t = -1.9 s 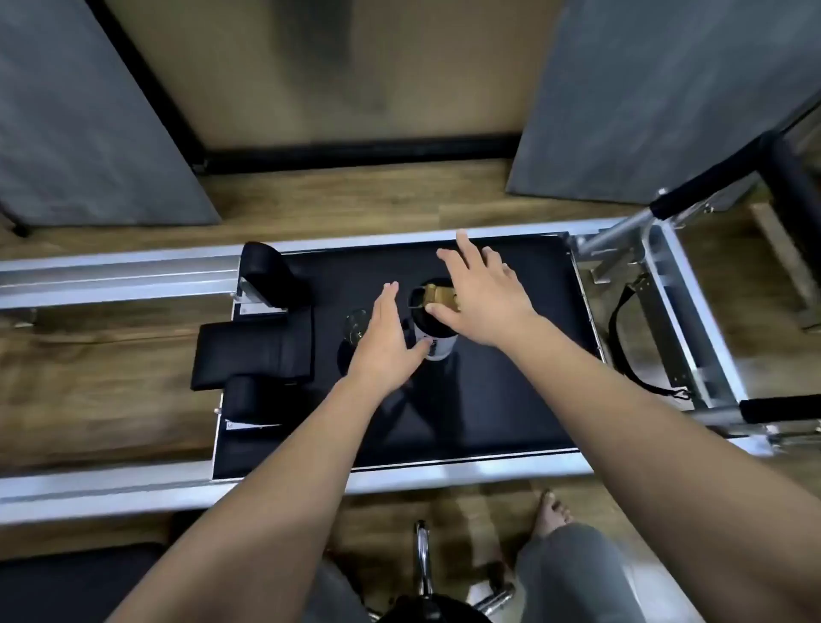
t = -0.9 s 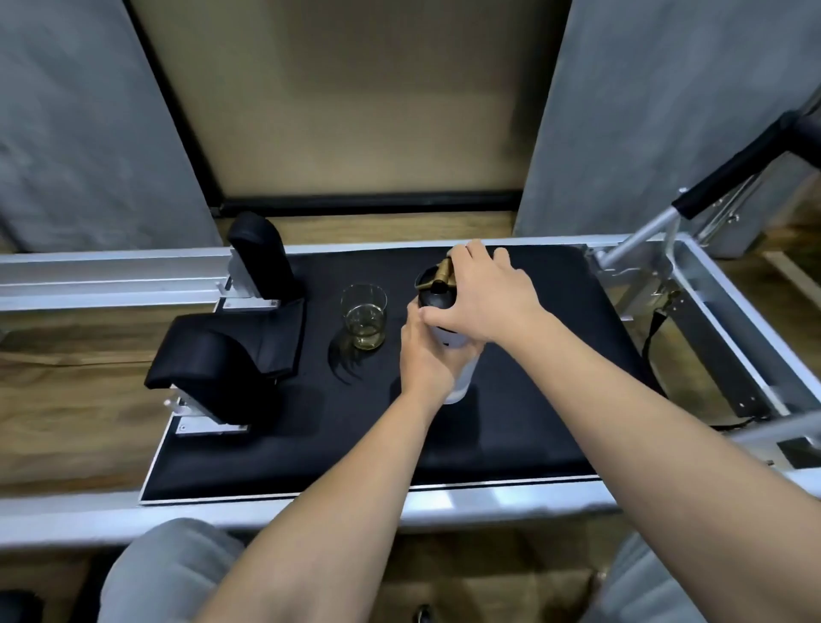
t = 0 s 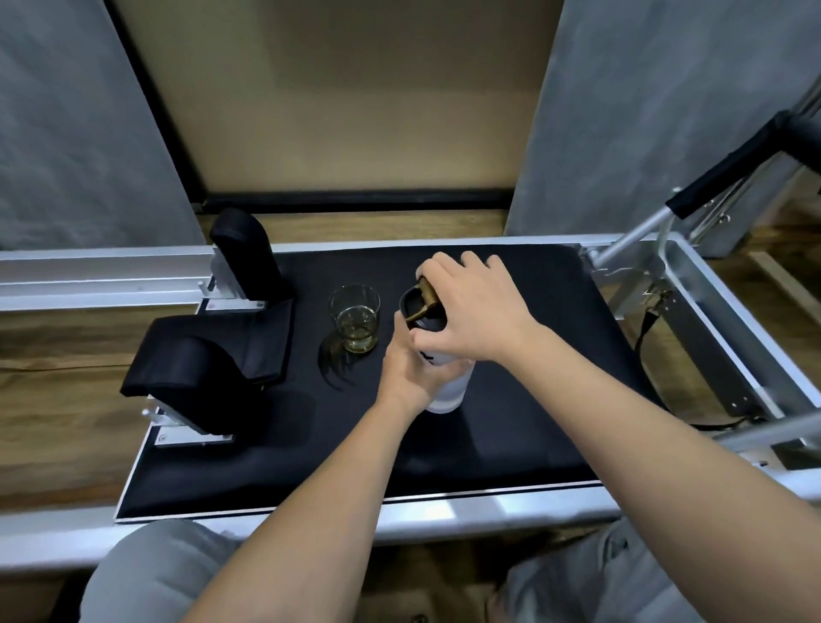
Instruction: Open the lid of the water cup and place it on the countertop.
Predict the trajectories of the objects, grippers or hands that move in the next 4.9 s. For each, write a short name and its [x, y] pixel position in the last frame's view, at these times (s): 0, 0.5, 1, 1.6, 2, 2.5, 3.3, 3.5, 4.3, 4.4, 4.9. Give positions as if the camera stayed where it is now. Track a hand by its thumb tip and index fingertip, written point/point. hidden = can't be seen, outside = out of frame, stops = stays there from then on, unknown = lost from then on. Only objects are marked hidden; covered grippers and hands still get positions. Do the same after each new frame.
black lid with gold flip cap: [434, 306] [446, 311] [447, 310] [446, 307] [444, 309] [445, 307] [447, 309] [447, 309] [449, 310] [446, 309] [452, 280]
left hand: [462, 355]/[437, 317] [486, 342]/[441, 299] [479, 334]/[437, 303] [444, 309]/[449, 310] [479, 358]/[439, 304] [453, 325]/[447, 296] [477, 330]/[442, 311] [475, 352]/[440, 316] [467, 353]/[433, 296] [465, 349]/[438, 300] [473, 361]/[432, 319]
right hand: [417, 332]/[427, 287] [399, 289]/[456, 264] [393, 295]/[446, 255] [394, 297]/[439, 272] [400, 306]/[414, 283] [392, 327]/[403, 310] [404, 302]/[452, 268] [403, 325]/[421, 321] [380, 299]/[401, 261] [393, 319]/[431, 266] [430, 315]/[429, 257]

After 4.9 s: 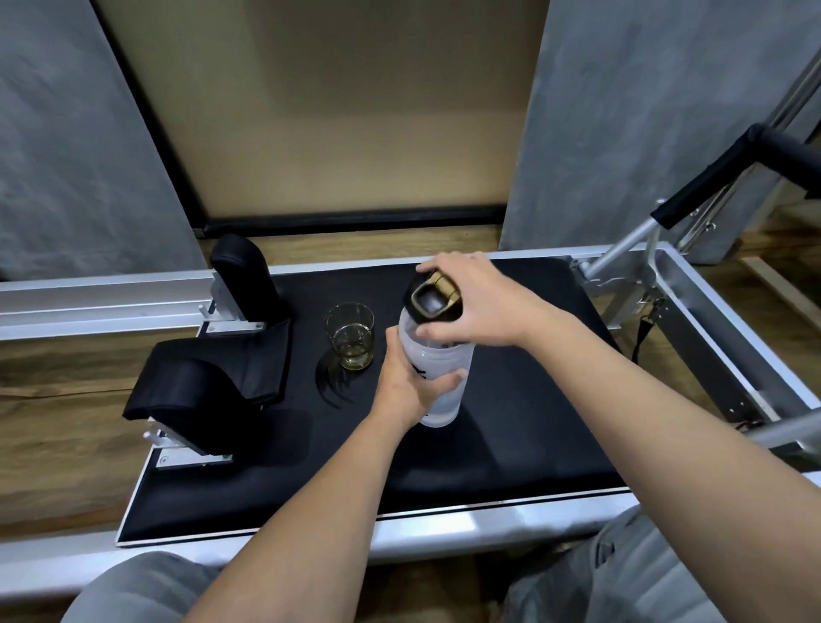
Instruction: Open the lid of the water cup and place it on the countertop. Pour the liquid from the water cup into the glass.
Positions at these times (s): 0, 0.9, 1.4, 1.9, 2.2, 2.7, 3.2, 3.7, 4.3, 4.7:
translucent white shaker cup: [437, 369] [437, 358] [438, 359] [437, 359] [427, 350] [418, 333] [415, 345] stops
black lid with gold flip cap: [437, 297] [500, 371] [498, 381] [501, 388] stops
left hand: [463, 375]/[423, 335] [458, 375]/[419, 330] [459, 375]/[421, 331] [458, 374]/[416, 330] [451, 359]/[408, 322] [433, 318]/[389, 308] [410, 334]/[402, 335] [402, 328]/[401, 340] [395, 323]/[403, 346] [394, 318]/[394, 347]
right hand: [417, 331]/[416, 275] [527, 361]/[521, 357] [536, 375]/[525, 363] [492, 374]/[495, 332] [417, 401]/[436, 330] [408, 380]/[438, 310] [401, 378]/[428, 316] [397, 379]/[420, 324] [397, 375]/[418, 325] [397, 371]/[419, 324]

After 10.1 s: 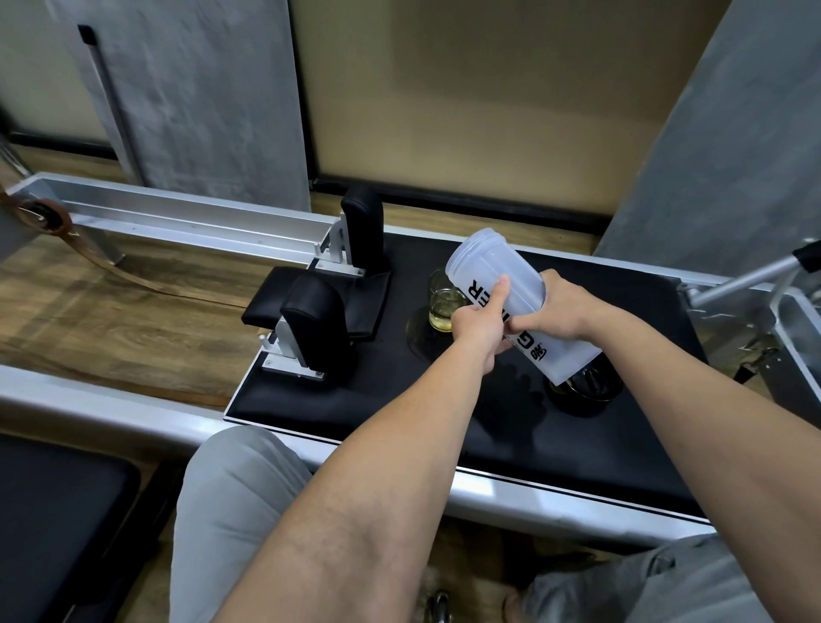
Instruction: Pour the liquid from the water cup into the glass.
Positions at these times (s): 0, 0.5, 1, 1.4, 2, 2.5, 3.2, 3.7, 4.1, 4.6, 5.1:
translucent white shaker cup: [522, 308] [524, 307] [524, 305] [524, 304] [524, 303] [523, 302] [522, 303] [520, 304] [510, 315] [512, 270] [507, 304]
left hand: [507, 280]/[506, 311] [508, 277]/[509, 309] [509, 275]/[508, 307] [509, 273]/[508, 304] [508, 273]/[507, 302] [507, 271]/[507, 300] [506, 273]/[507, 300] [504, 274]/[505, 303] [498, 289]/[494, 314] [517, 251]/[506, 255] [522, 304]/[490, 288]
right hand: [504, 332]/[533, 297] [504, 332]/[534, 297] [506, 330]/[536, 294] [507, 329]/[535, 293] [506, 327]/[535, 293] [505, 326]/[535, 292] [504, 327]/[534, 291] [503, 329]/[532, 293] [493, 340]/[521, 302] [487, 294]/[533, 257] [484, 336]/[527, 291]

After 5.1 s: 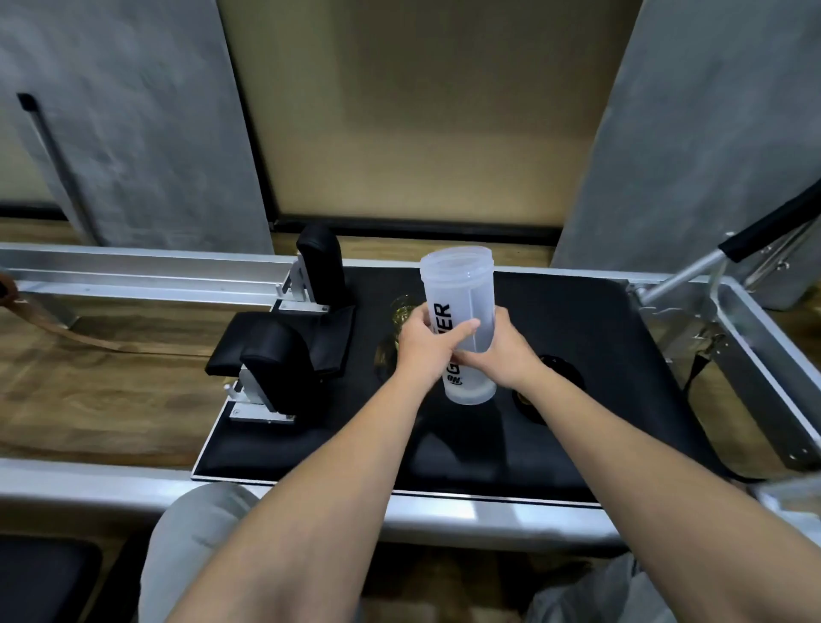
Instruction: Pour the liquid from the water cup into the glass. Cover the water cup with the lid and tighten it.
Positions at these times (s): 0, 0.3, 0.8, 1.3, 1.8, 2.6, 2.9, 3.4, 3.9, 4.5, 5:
translucent white shaker cup: [463, 325] [482, 309] [494, 345] [497, 345] [496, 346] [491, 361] stops
black lid with gold flip cap: [550, 388] [550, 388] [550, 388] [552, 393] [565, 239] [505, 305] [511, 304] [499, 310] stops
left hand: [476, 324]/[445, 312] [494, 332]/[458, 301] [502, 371]/[471, 331] [512, 364]/[480, 322] [510, 366]/[479, 324] [498, 338]/[490, 342] [510, 366]/[476, 322] [509, 371]/[477, 322] [505, 364]/[482, 322] [506, 365]/[478, 327] [506, 368]/[478, 331]
right hand: [445, 359]/[482, 310] [472, 349]/[498, 306] [530, 411]/[545, 347] [528, 405]/[551, 347] [549, 229]/[574, 207] [482, 343]/[533, 312] [496, 312]/[523, 252] [459, 327]/[492, 288] [461, 327]/[487, 284] [463, 328]/[478, 290] [487, 351]/[468, 280]

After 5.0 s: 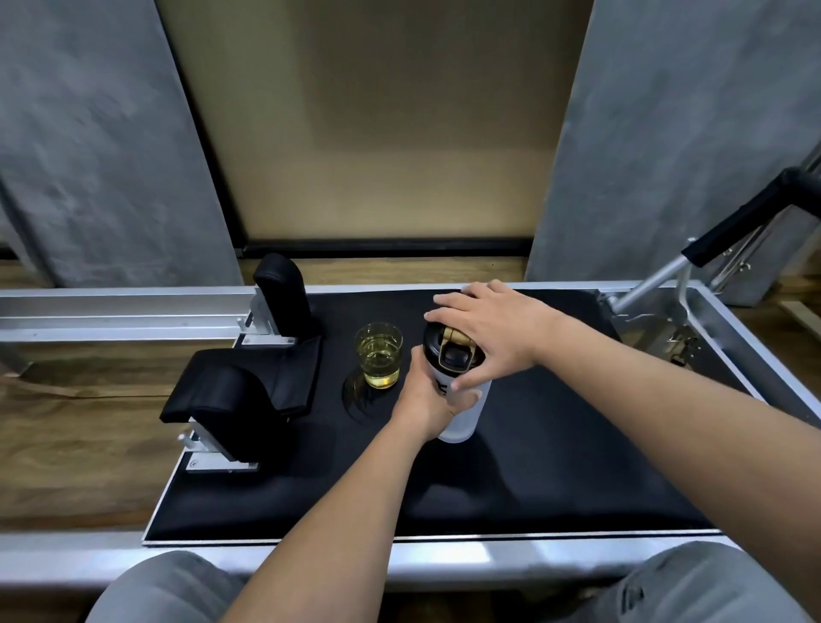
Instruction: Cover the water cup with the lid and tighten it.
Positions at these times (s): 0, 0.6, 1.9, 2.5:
translucent white shaker cup: [457, 394] [460, 395] [468, 408] [470, 405]
left hand: [475, 399]/[444, 360] [471, 396]/[427, 349] [502, 404]/[465, 352] [501, 396]/[461, 344]
right hand: [449, 387]/[428, 310] [434, 377]/[412, 300] [441, 370]/[454, 325] [457, 389]/[448, 314]

